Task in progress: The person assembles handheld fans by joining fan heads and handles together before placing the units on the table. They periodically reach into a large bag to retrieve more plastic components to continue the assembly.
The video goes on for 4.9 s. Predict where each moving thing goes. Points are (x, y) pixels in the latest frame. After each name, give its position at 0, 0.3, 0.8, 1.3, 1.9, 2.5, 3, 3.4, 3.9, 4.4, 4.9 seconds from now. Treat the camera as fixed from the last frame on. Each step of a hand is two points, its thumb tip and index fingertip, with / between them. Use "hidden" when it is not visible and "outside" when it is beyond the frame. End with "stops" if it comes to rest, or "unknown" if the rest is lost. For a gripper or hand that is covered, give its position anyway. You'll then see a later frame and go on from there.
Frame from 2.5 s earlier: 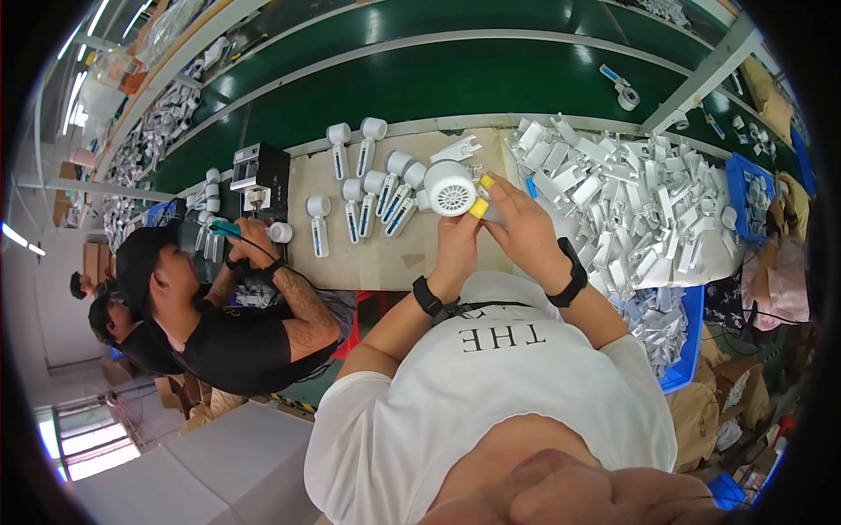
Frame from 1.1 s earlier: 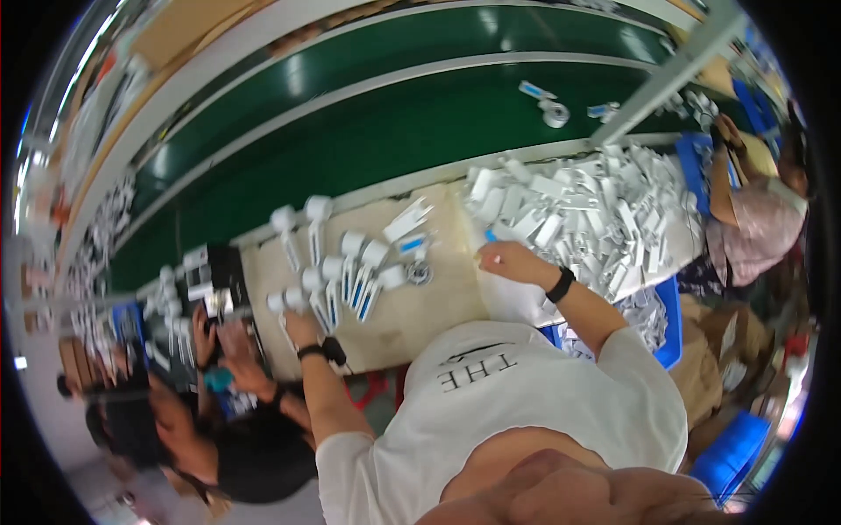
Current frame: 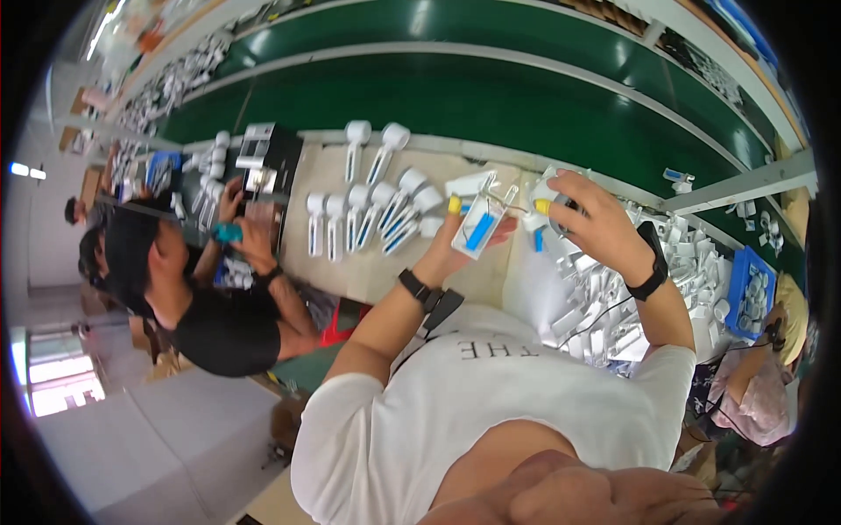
white handheld fan: (516, 210) (495, 262) (502, 277) (505, 277) (505, 272) (483, 242) (480, 241) (451, 251) (448, 259) (451, 254) (461, 262)
white plastic handle cover: hidden hidden hidden hidden hidden (601, 210) (546, 246) (514, 271) (487, 273) (470, 259) (480, 257)
left hand: (467, 205)/(496, 210) (471, 246)/(484, 240) (480, 276)/(486, 267) (489, 283)/(486, 267) (494, 290)/(489, 272) (463, 248)/(477, 237) (468, 242)/(479, 234) (442, 249)/(450, 238) (444, 253)/(452, 240) (451, 247)/(455, 232) (465, 248)/(465, 229)
right hand: (569, 223)/(553, 206) (531, 282)/(521, 249) (530, 301)/(545, 251) (530, 302)/(537, 252) (523, 283)/(518, 233) (596, 216)/(599, 204) (561, 256)/(554, 236) (522, 290)/(520, 275) (495, 286)/(506, 257) (468, 277)/(476, 242) (477, 271)/(489, 236)

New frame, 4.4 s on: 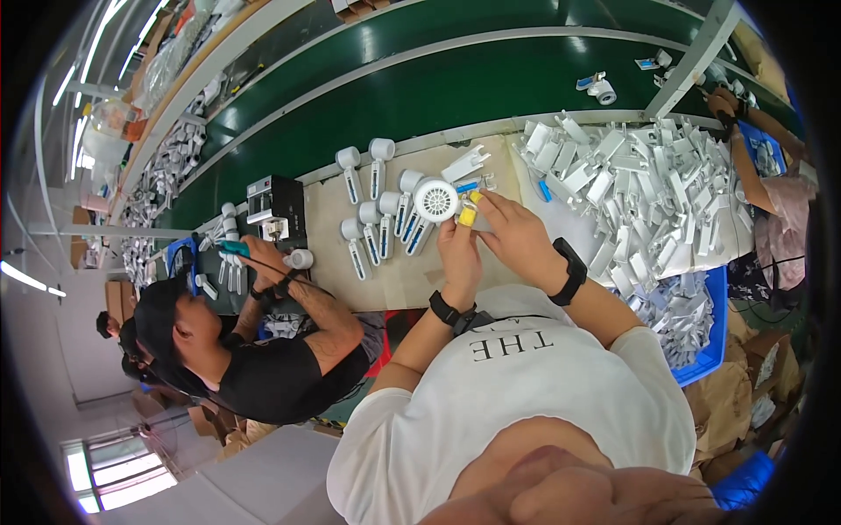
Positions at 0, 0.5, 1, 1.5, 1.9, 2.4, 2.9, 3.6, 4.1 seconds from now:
white handheld fan: (459, 206) (468, 206) (456, 196) (393, 189) (331, 251) (335, 238) stops
white handheld fan: (598, 87) (598, 87) (598, 87) (598, 87) (563, 83) (511, 96) (502, 199) (512, 250) (512, 252)
white plastic handle cover: (484, 217) (491, 209) (505, 204) hidden hidden hidden hidden hidden hidden
left hand: (462, 213)/(463, 200) (475, 207)/(469, 191) (474, 193)/(472, 175) (402, 200)/(397, 193) (331, 256)/(328, 256) (402, 193)/(411, 190) (504, 220)/(508, 190) (502, 224)/(509, 218) (515, 241)/(516, 233)
right hand: (489, 235)/(482, 198) (494, 225)/(490, 185) (521, 216)/(520, 218) (503, 218)/(502, 212) (580, 114)/(585, 88) (548, 130)/(532, 100) (547, 202)/(535, 160) (568, 235)/(543, 206) (562, 239)/(554, 185)

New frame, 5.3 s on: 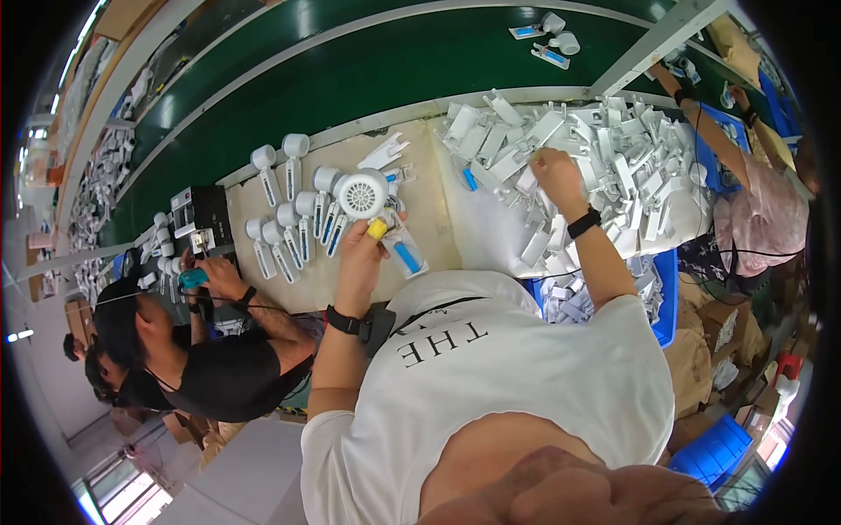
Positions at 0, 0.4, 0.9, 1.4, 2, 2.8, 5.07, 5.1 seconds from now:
white handheld fan: (380, 219) (375, 217) (361, 239) (361, 238) (359, 241) (362, 231) (257, 189) (257, 189)
white handheld fan: (559, 49) (559, 49) (559, 49) (559, 49) (559, 49) (559, 49) (475, 56) (465, 55)
white plastic handle cover: (535, 160) (480, 177) (470, 228) (477, 206) (388, 251) (405, 237) hidden hidden
left hand: (376, 223)/(388, 212) (377, 221)/(383, 207) (361, 242)/(369, 229) (366, 241)/(372, 227) (366, 243)/(369, 225) (365, 235)/(365, 211) (277, 197)/(270, 189) (291, 198)/(287, 190)
right hand: (531, 167)/(534, 162) (489, 188)/(482, 182) (484, 214)/(478, 211) (473, 216)/(480, 191) (397, 262)/(385, 224) (427, 243)/(425, 237) (495, 63)/(494, 44) (488, 66)/(488, 44)

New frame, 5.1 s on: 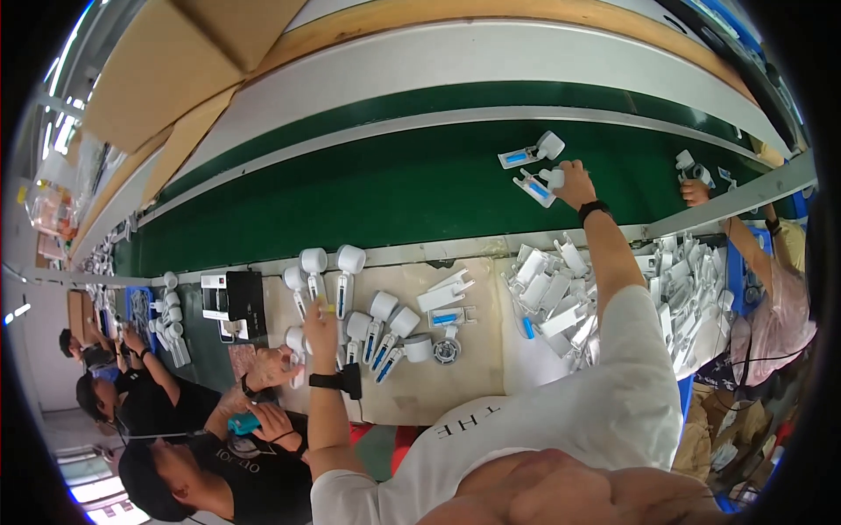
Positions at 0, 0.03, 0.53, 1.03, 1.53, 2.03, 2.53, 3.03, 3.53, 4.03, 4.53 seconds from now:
white handheld fan: (544, 184) (536, 183) (483, 390) (501, 407) (508, 445) (505, 422) (510, 422) (510, 422) (507, 432) (508, 417) (468, 374)
left hand: (323, 309)/(315, 298) (338, 314)/(334, 304) (413, 325)/(471, 342) (489, 411)/(494, 383) (490, 434)/(509, 410) (494, 399)/(502, 394) (499, 403)/(501, 395) (499, 402)/(494, 389) (502, 413)/(495, 393) (497, 418)/(492, 405) (465, 371)/(478, 354)
right hand: (558, 186)/(558, 164) (551, 191)/(554, 165) (514, 374)/(496, 318) (539, 391)/(526, 381) (542, 411)/(539, 423) (537, 397)/(547, 367) (543, 384)/(551, 380) (547, 388)/(547, 391) (540, 419)/(520, 384) (520, 413)/(505, 382) (555, 304)/(569, 291)

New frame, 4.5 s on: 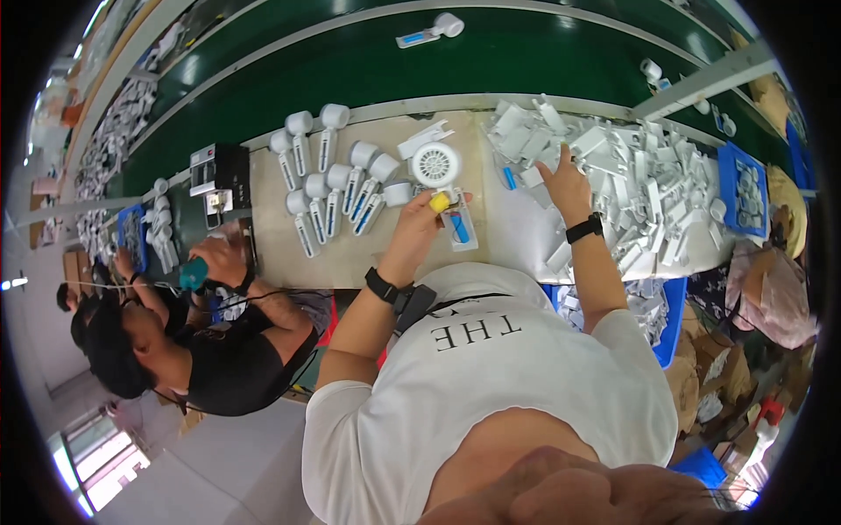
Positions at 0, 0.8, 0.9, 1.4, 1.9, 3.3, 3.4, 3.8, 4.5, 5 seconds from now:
white handheld fan: (444, 189) (425, 187) (418, 188) (399, 189) (396, 171) (275, 198) stops
white handheld fan: (434, 31) (434, 31) (434, 31) (434, 31) (434, 31) (420, 156) (448, 183) (472, 208) (484, 220) (484, 252)
white plastic handle cover: (551, 160) (459, 201) (452, 204) (438, 205) (444, 190) hidden hidden hidden hidden hidden
left hand: (443, 198)/(457, 186) (423, 194)/(432, 180) (421, 195)/(430, 181) (402, 193)/(401, 173) (403, 175)/(410, 155) (392, 140)/(434, 148) (427, 154)/(475, 170) (449, 210)/(456, 185) (472, 230)/(457, 211) (476, 268)/(470, 247)
right hand: (539, 164)/(554, 156) (472, 219)/(465, 179) (467, 221)/(456, 182) (446, 216)/(445, 178) (455, 205)/(471, 208) (449, 133)/(431, 133) (463, 154)/(451, 164) (524, 188)/(510, 154) (532, 204)/(519, 191) (507, 250)/(489, 221)

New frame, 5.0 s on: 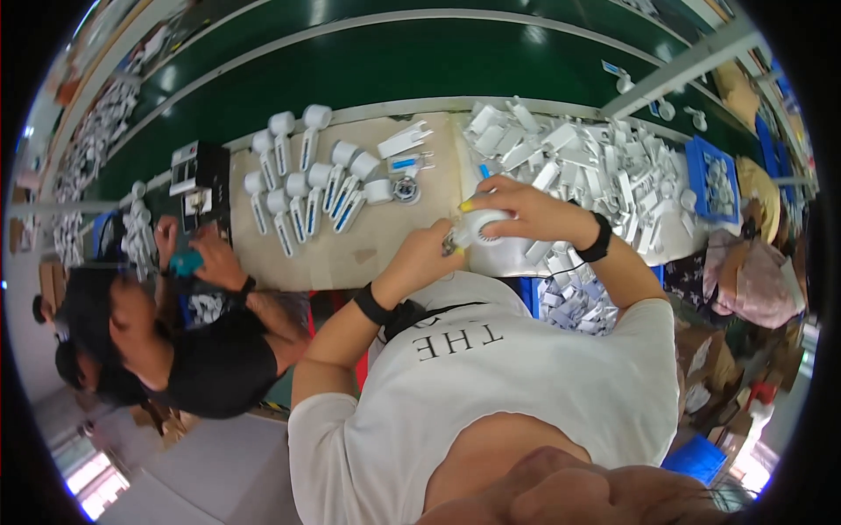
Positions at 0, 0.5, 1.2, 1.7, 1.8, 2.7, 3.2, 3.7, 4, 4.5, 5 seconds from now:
white handheld fan: (470, 231) (445, 207) (426, 161) (426, 187) (425, 188) (423, 182) (426, 194) (434, 206) (427, 189) (427, 196) (420, 197)
white plastic handle cover: hidden (521, 155) (473, 175) (454, 216) (451, 221) (466, 201) (461, 235) (462, 241) (504, 199) (459, 213) (455, 210)
left hand: (460, 256)/(452, 237) (443, 214)/(454, 212) (424, 168)/(430, 156) (428, 200)/(429, 183) (431, 202)/(430, 183) (423, 189)/(425, 169) (426, 202)/(429, 180) (437, 218)/(436, 190) (428, 201)/(431, 181) (428, 201)/(431, 180) (430, 200)/(426, 173)
right hand: (492, 232)/(473, 205) (540, 157)/(528, 144) (485, 188)/(485, 148) (463, 232)/(455, 194) (462, 234)/(456, 199) (476, 223)/(482, 178) (470, 252)/(468, 209) (470, 254)/(476, 218) (499, 228)/(506, 181) (469, 230)/(473, 188) (461, 221)/(463, 184)

